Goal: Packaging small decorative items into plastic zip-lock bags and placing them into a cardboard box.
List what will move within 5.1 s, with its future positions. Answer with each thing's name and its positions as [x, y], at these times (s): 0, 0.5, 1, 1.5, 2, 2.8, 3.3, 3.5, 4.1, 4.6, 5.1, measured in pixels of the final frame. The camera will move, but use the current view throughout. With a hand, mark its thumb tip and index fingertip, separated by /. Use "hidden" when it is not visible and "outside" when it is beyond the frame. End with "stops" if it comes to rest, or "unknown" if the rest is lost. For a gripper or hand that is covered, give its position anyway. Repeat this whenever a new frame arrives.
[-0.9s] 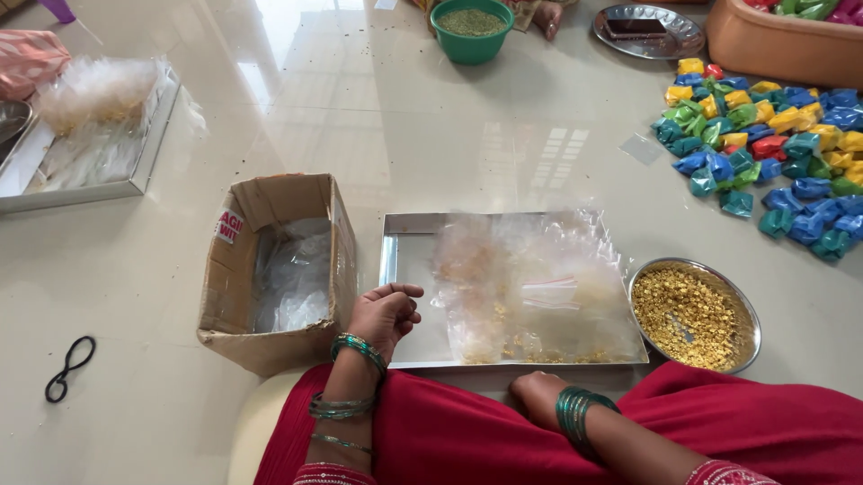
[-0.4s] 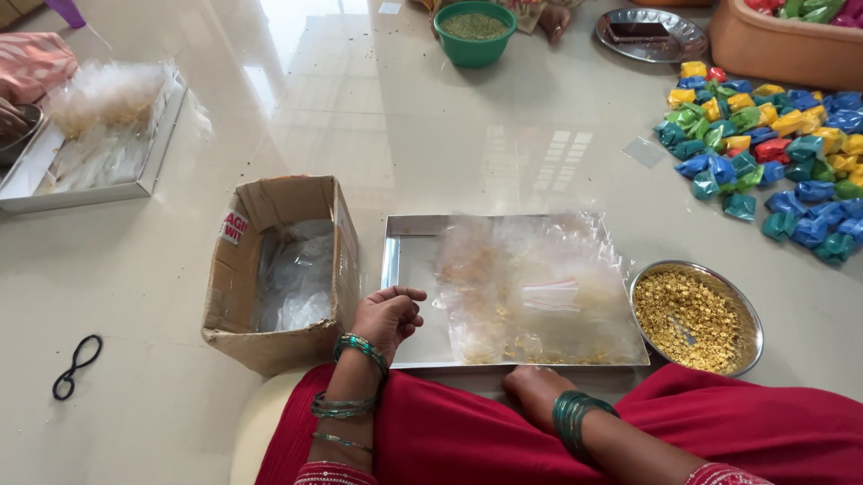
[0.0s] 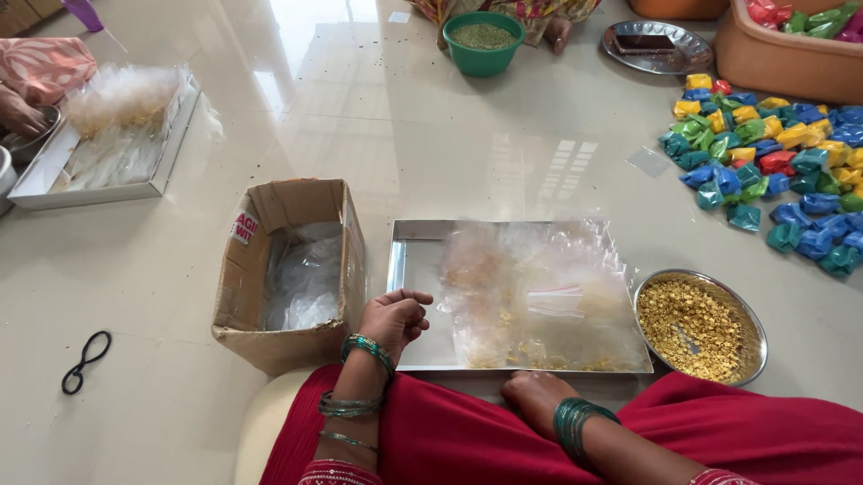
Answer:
left hand: [420, 310]/[427, 300] [420, 311]/[427, 301] [420, 310]/[428, 301] [421, 311]/[428, 302] [421, 311]/[428, 302] [420, 299]/[423, 291] [510, 298]/[516, 289] [369, 263]/[376, 254] [314, 280]/[309, 248] [317, 277]/[304, 269] [283, 241]/[281, 248]
right hand: [516, 402]/[516, 405] [513, 402]/[515, 406] [511, 402]/[512, 408] [510, 404]/[513, 410] [507, 403]/[509, 405] [662, 308]/[659, 304] [624, 285]/[614, 303] [702, 269]/[697, 282] [650, 277]/[648, 276] [633, 280]/[630, 280] [628, 286]/[627, 282]

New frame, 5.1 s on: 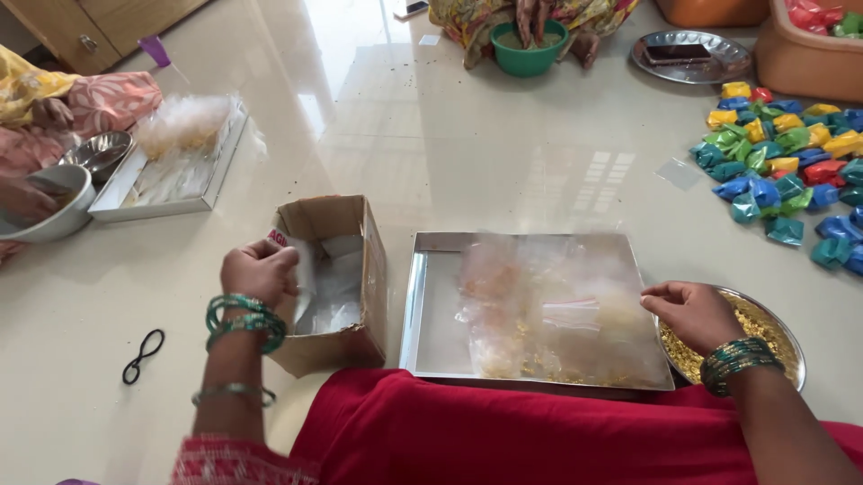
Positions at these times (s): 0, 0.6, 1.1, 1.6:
small clear zip-lock bag: [295, 273] [491, 284] [515, 288] [489, 305]
left hand: [299, 256]/[297, 262] [485, 286]/[484, 267] [493, 294]/[501, 288] [500, 304]/[500, 309]
right hand: [644, 300]/[644, 297] [570, 279]/[546, 278] [540, 300]/[533, 283] [543, 295]/[541, 276]

